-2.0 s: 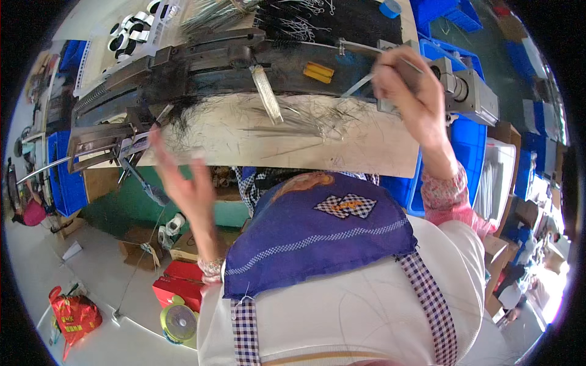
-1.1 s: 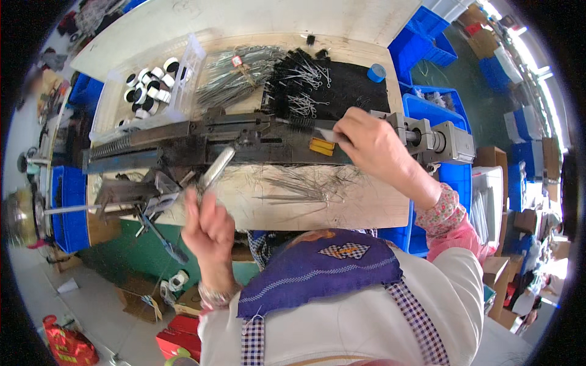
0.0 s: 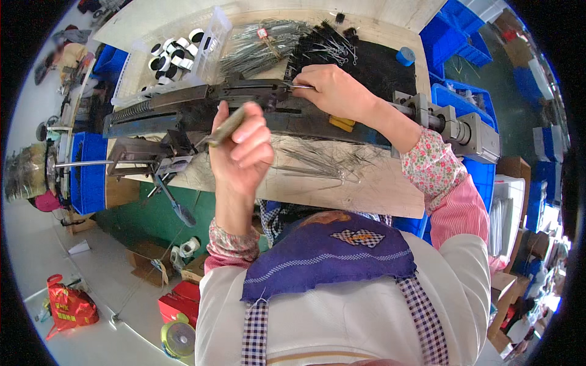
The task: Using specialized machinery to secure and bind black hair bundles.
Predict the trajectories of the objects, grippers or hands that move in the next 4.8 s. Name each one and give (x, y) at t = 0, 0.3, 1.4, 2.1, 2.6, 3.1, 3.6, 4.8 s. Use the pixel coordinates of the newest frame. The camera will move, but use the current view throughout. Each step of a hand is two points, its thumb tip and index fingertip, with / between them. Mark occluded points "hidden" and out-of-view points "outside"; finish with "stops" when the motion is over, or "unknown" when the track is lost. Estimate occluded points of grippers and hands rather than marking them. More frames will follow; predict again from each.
yellow grooved holder: (342, 123) (342, 123) (368, 143) (320, 93) (313, 91) (308, 90) (306, 91) (331, 110)
flat metal comb blade: (303, 87) (299, 91) hidden (322, 69) (318, 86) (310, 85) (310, 86) (351, 184)
silver clamp lever: (229, 125) (285, 134) stops
left hand: (226, 104)/(245, 105) (301, 137)/(294, 132) (308, 93)/(320, 106) (296, 88)/(336, 87) (273, 92)/(325, 84) (267, 89)/(321, 85) (263, 97)/(312, 91) (318, 109)/(329, 110)
right hand: (296, 92)/(298, 84) (296, 94)/(295, 86) (380, 139)/(379, 135) (323, 84)/(313, 81) (336, 86)/(328, 80) (334, 89)/(321, 83) (323, 86)/(317, 79) (356, 184)/(356, 175)

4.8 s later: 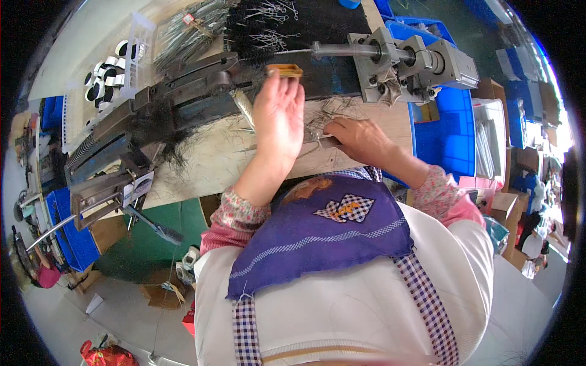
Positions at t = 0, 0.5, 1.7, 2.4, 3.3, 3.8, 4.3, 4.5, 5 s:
yellow grooved holder: (284, 70) (306, 57) (306, 57) (306, 57) (306, 72) (306, 78) (348, 106) (371, 82) (257, 58)
flat metal comb blade: (329, 142) (390, 99) (292, 61) (281, 48) (298, 61) (304, 66) (365, 90) (394, 66) (268, 38)
silver clamp lever: (244, 107) (244, 107) (186, 110) (245, 115) stops
blue-handled cutter lever: (168, 234) (146, 236) (163, 232) stops
wire brush stem with black bristles: (288, 52) (288, 52) (265, 36) hidden hidden hidden hidden hidden hidden
wire brush stem with black bristles: hidden (319, 83) hidden hidden (267, 57) stops
left hand: (269, 74)/(282, 71) (150, 229)/(127, 238) (149, 131)/(158, 127) (257, 67)/(258, 59) (225, 148)/(199, 132) (178, 186)/(172, 184) (205, 119)/(227, 123) (295, 57)/(306, 72) (262, 60)/(277, 68)
right hand: (334, 141)/(331, 131) (364, 97)/(370, 91) (313, 60)/(313, 57) (281, 54)/(279, 42) (276, 92)/(255, 82) (306, 68)/(312, 64) (340, 91)/(346, 89) (358, 59)/(360, 61) (270, 52)/(260, 48)

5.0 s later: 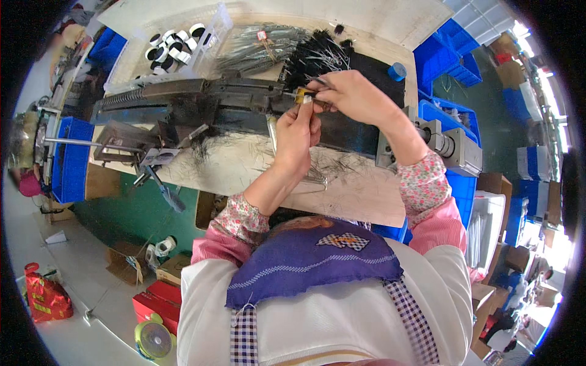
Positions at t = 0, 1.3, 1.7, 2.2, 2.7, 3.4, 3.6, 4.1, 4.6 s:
yellow grooved holder: (306, 96) (301, 96) (298, 94) (307, 103) (325, 125) (325, 125) (325, 125) (325, 125) hidden
flat metal comb blade: (320, 83) (307, 92) (307, 88) (324, 153) (334, 197) (346, 154) (362, 116) (339, 121) (346, 106)
silver clamp lever: (272, 134) (272, 134) (272, 134) (272, 134) (272, 134) (272, 134) (272, 134) (220, 118) (272, 134)
left hand: (309, 99)/(318, 111) (263, 93)/(318, 91) (252, 98)/(302, 97) (289, 93)/(304, 95) (210, 181)/(187, 158) (295, 186)/(292, 167) (258, 162)/(266, 165) (190, 132)/(198, 128) (335, 119)/(333, 123)
right hand: (318, 96)/(311, 88) (319, 98)/(312, 95) (324, 100)/(323, 85) (332, 140)/(331, 129) (335, 198)/(336, 189) (325, 154)/(327, 140) (354, 118)/(355, 113) (351, 117)/(352, 112) (345, 109)/(347, 98)

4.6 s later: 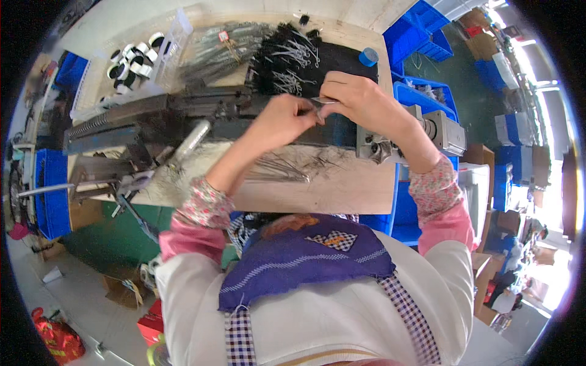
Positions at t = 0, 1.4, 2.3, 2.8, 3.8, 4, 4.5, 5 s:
yellow grooved holder: hidden (304, 125) (271, 96) (288, 94) (268, 89) (275, 93) (273, 99) (293, 119)
flat metal comb blade: (323, 102) hidden hidden (295, 70) (263, 106) (294, 59) (308, 129) (315, 168)
left hand: (312, 115)/(311, 120) (159, 157)/(171, 156) (277, 97)/(287, 108) (263, 91)/(308, 89) (231, 97)/(279, 89) (224, 100)/(272, 93) (229, 92)/(272, 93) (254, 181)/(249, 151)
right hand: (322, 105)/(323, 93) (309, 120)/(316, 115) (292, 92)/(282, 87) (294, 81)/(286, 76) (288, 98)/(278, 92) (297, 71)/(293, 59) (299, 111)/(294, 90) (312, 172)/(316, 163)

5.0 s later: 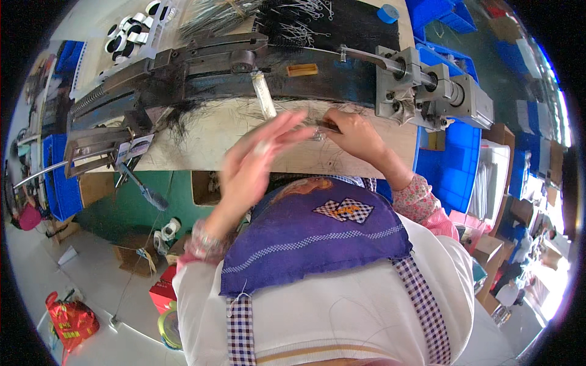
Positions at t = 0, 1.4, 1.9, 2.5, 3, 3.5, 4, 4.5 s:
yellow grooved holder: (302, 70) (302, 70) (302, 70) (302, 70) (302, 70) (309, 87) (396, 76) (303, 49)
flat metal comb blade: (328, 126) (324, 53) (303, 47) (277, 40) (270, 47) (284, 40) (298, 34) (311, 29)
silver clamp lever: (264, 95) (238, 76) (184, 99) (184, 99) (249, 89) (254, 95) stops
wire brush stem with black bristles: hidden hidden (329, 63) hidden hidden (300, 48) stops
left hand: (258, 139)/(253, 107) (219, 79)/(232, 87) (332, 75)/(331, 79) (251, 93)/(260, 89) (263, 102)/(258, 99) (168, 120)/(181, 119) (309, 50)/(316, 66) (287, 50)/(302, 63)
right hand: (325, 130)/(329, 121) (339, 57)/(333, 47) (330, 12)/(334, 2) (272, 48)/(273, 38) (284, 59)/(273, 48) (328, 79)/(327, 73) (398, 58)/(396, 50) (306, 42)/(303, 42)

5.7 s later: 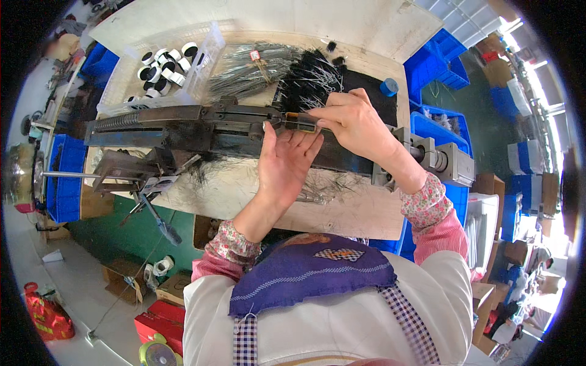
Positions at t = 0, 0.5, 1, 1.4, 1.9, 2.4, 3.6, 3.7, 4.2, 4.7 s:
yellow grooved holder: (300, 122) (301, 120) (303, 129) (336, 146) (336, 146) (336, 146) (336, 146) (336, 146) (336, 146) hidden
flat metal comb blade: (307, 118) (314, 103) (321, 165) (324, 195) (353, 187) (373, 160) (340, 128) (326, 126) (299, 116) (323, 151)
silver clamp lever: (280, 163) (280, 163) (280, 163) (280, 163) (280, 163) (280, 163) (280, 163) (280, 163) (238, 151) (282, 161)
blue-handled cutter lever: (168, 231) (168, 231) (168, 231) (168, 231) (139, 238) (167, 235) stops
wire brush stem with black bristles: hidden hidden hidden hidden (315, 185) hidden hidden hidden hidden (314, 119)
left hand: (264, 121)/(304, 119) (260, 120)/(297, 128) (285, 122)/(299, 124) (309, 188)/(313, 158) (145, 232)/(121, 233) (296, 189)/(304, 191) (326, 136)/(324, 136) (302, 127)/(302, 126) (257, 135)/(281, 151) (181, 166)/(197, 169)
right hand: (324, 122)/(314, 115) (326, 120)/(323, 104) (328, 154)/(327, 134) (325, 198)/(326, 189) (346, 191)/(345, 180) (351, 152)/(348, 144) (340, 136)/(341, 124) (324, 129)/(325, 118) (291, 122)/(294, 112) (331, 147)/(327, 134)

